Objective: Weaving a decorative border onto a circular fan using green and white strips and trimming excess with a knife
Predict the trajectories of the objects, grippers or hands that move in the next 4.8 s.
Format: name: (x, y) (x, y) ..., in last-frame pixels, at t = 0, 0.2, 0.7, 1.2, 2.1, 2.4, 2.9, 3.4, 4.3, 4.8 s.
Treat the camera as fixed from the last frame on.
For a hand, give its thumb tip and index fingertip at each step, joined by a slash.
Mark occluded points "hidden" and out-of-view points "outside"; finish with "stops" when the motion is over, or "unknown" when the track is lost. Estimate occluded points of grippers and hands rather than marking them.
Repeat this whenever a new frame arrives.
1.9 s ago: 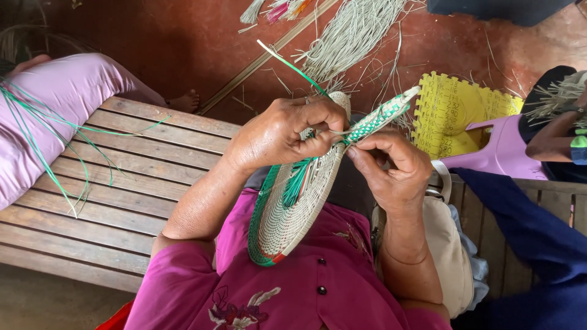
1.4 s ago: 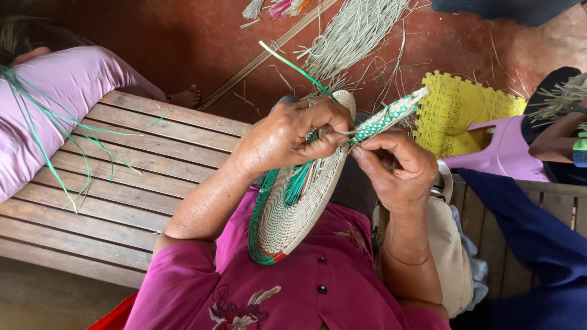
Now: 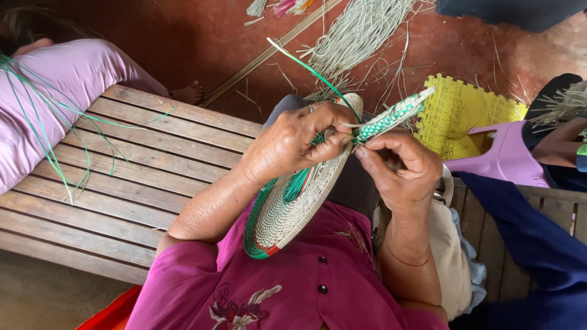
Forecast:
green and white woven fan: (301, 182) (301, 182) (297, 179) (293, 177) (307, 172) (326, 168) (334, 151) (343, 148) (344, 154) (340, 147)
left hand: (348, 135)/(348, 132) (349, 137)/(349, 133) (347, 138)/(351, 133) (351, 135)/(353, 125) (368, 134)/(379, 124) (389, 124)/(397, 109) (411, 119)/(417, 105) (425, 114)/(426, 103) (413, 124)/(422, 113) (425, 124)/(431, 116)
right hand: (355, 146)/(368, 145) (356, 146)/(369, 144) (355, 148)/(371, 143) (353, 147)/(366, 139) (368, 139)/(375, 133) (387, 132)/(391, 128) (410, 126)/(413, 128) (424, 129)/(426, 132) (416, 138)/(419, 135) (420, 132)/(431, 132)

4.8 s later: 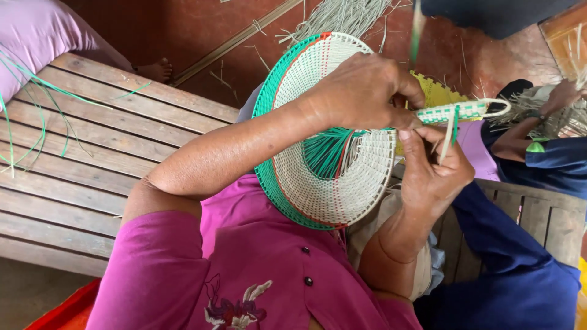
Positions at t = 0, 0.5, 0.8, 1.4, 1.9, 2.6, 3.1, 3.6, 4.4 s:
green and white woven fan: (327, 139) (331, 146) (330, 146) (330, 149) (327, 148) (169, 76) (273, 117) (305, 128) (366, 119)
left hand: (412, 120)/(418, 112) (395, 131)/(414, 125) (388, 129)/(408, 118) (393, 133)/(405, 119) (390, 117)/(397, 120) (66, 108)/(59, 117) (236, 169)/(232, 154) (260, 168)/(258, 154) (293, 158)/(294, 150)
right hand: (406, 128)/(416, 129) (400, 132)/(408, 126) (391, 134)/(398, 134) (390, 128)/(392, 133) (396, 134)/(395, 139) (492, 95)/(471, 104) (339, 198)/(351, 197) (352, 214)/(356, 216) (403, 227)/(395, 231)

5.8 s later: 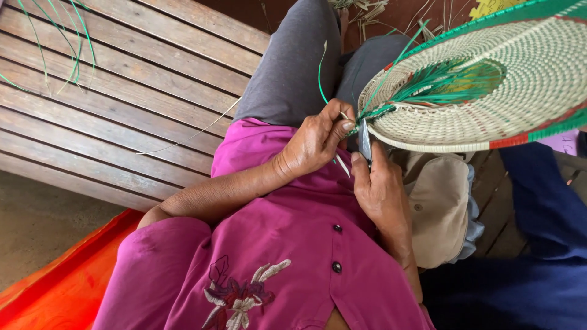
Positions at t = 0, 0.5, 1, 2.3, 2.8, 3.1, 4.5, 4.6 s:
green and white woven fan: (468, 84) (473, 77) (467, 90) (475, 94) (471, 112) (476, 93) (368, 81) (367, 80)
small knife with dark handle: (365, 151) (363, 147) (364, 151) (367, 151) (373, 154) (371, 188) (329, 120) (333, 119)
left hand: (351, 124)/(353, 122) (356, 134)/(356, 128) (360, 139)/(363, 133) (365, 135)/(361, 130) (364, 138)/(368, 116) (351, 119)/(356, 87) (242, 77)/(246, 69) (287, 94)/(294, 88)
right hand: (358, 156)/(360, 158) (356, 154)/(358, 156) (358, 153)/(358, 156) (362, 155)/(361, 157) (371, 160)/(369, 165) (362, 192)/(363, 189) (320, 117)/(323, 125) (322, 114)/(322, 118)

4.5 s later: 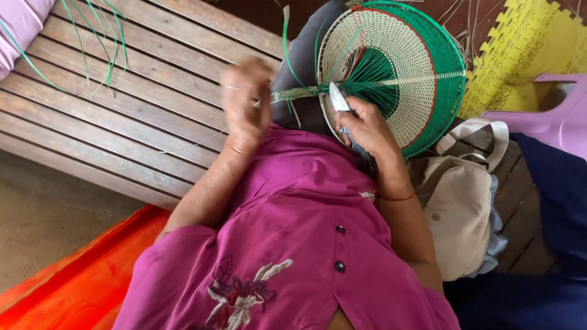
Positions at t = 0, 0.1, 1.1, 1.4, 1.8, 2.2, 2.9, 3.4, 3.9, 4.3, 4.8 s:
left hand: (263, 73)/(267, 66) (305, 91)/(312, 86) (262, 53)/(274, 38) (329, 92)/(336, 92) (321, 95)/(319, 88) (322, 93)/(322, 92) (323, 83)/(324, 83) (321, 78)/(321, 82) (323, 78)/(322, 79) (321, 78)/(320, 79) (255, 44)/(257, 29)
right hand: (337, 116)/(340, 124) (340, 113)/(339, 118) (338, 110)/(340, 122) (337, 110)/(335, 114) (343, 105)/(337, 105) (342, 105)/(336, 106) (338, 99)/(335, 99) (335, 94)/(332, 97) (336, 96)/(334, 100) (336, 98)/(334, 101) (340, 94)/(338, 99)

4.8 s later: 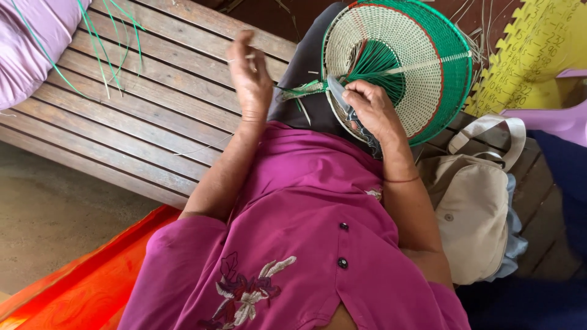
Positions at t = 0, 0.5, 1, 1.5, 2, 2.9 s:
green and white woven fan: (393, 73) (394, 73) (394, 72) (394, 73) (394, 72) (401, 62)
small knife with dark handle: (351, 112) (351, 112) (350, 112) (350, 113) (350, 111) (347, 90)
left hand: (260, 49)/(262, 34) (321, 93)/(316, 86) (321, 102)/(314, 91) (325, 89)/(319, 83) (320, 83)/(318, 84) (322, 80)/(321, 80)
right hand: (345, 95)/(343, 100) (344, 96)/(340, 96) (344, 96)/(339, 95) (344, 97)/(343, 100) (345, 98)/(343, 98) (350, 95)/(351, 88)

